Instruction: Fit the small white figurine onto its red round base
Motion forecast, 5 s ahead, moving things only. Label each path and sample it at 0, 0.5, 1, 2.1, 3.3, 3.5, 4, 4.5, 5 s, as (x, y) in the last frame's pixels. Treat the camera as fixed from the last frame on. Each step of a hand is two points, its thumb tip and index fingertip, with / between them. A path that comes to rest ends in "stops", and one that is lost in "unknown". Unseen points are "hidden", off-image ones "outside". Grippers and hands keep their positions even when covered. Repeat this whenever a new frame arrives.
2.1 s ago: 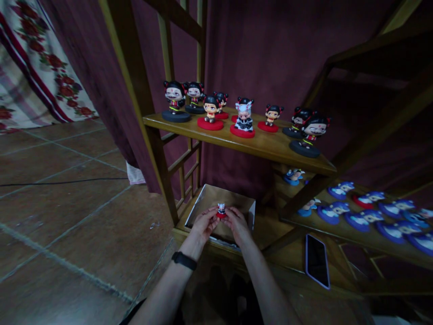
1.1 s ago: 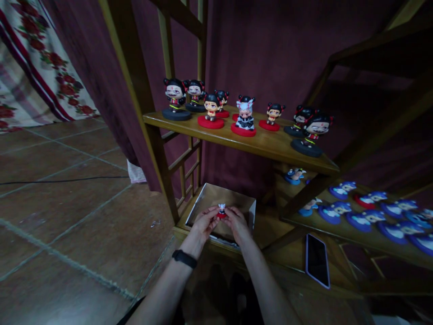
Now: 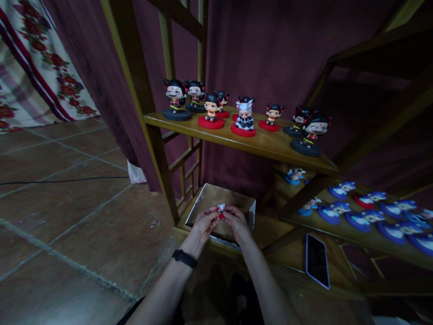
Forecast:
small white figurine with red round base: (221, 211) (221, 210) (222, 209) (226, 290) (221, 284) (222, 288) (219, 288) stops
left hand: (221, 214)/(219, 208) (223, 213)/(220, 208) (220, 211)/(220, 207) (221, 290)/(220, 283) (226, 295)/(221, 282) (223, 295)/(220, 283) (224, 296)/(218, 282) (221, 297)/(217, 281) (224, 300)/(219, 282)
right hand: (225, 212)/(225, 209) (226, 211)/(225, 209) (227, 210)/(226, 207) (235, 305)/(231, 289) (225, 297)/(224, 279) (228, 298)/(225, 281) (223, 300)/(221, 280) (227, 298)/(224, 279) (223, 297)/(224, 281)

